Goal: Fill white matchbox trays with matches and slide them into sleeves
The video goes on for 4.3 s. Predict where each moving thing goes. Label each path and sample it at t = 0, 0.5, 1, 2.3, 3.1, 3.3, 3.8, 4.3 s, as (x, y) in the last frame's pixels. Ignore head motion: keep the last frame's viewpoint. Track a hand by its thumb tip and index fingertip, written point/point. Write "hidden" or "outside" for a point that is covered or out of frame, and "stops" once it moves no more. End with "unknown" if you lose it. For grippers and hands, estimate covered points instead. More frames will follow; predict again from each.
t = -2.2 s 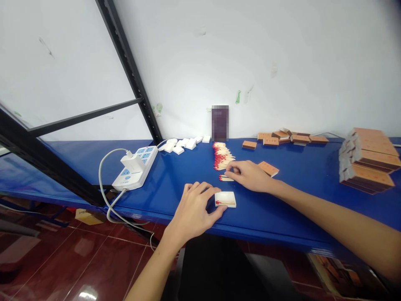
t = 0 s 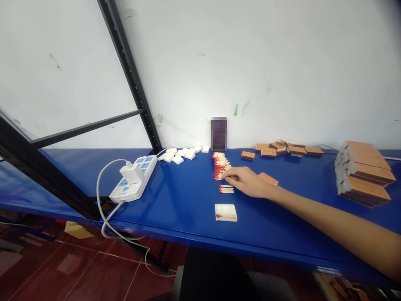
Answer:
right hand: (227, 179)/(221, 182) (227, 179)/(221, 182) (227, 180)/(222, 182) (225, 183)/(229, 187) (230, 178)/(239, 186) (229, 181)/(237, 188) (224, 189)/(234, 190) (225, 188)/(234, 187)

